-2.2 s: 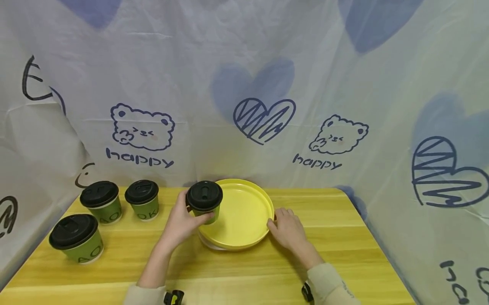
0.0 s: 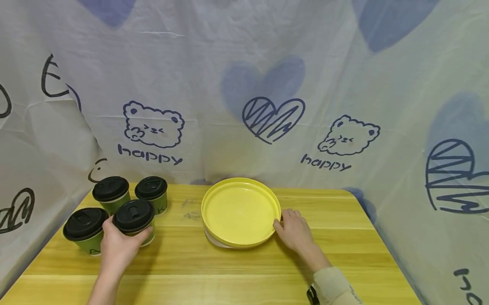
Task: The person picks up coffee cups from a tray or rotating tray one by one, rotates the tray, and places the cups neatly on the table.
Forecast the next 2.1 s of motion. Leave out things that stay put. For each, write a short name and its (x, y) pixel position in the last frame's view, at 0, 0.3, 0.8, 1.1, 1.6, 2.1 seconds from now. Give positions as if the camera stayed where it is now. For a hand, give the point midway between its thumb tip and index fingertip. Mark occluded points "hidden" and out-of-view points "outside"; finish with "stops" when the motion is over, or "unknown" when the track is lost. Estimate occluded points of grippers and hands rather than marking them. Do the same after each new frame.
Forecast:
left hand: (137, 218) (137, 219) (135, 220) (133, 221) (133, 225) (128, 228)

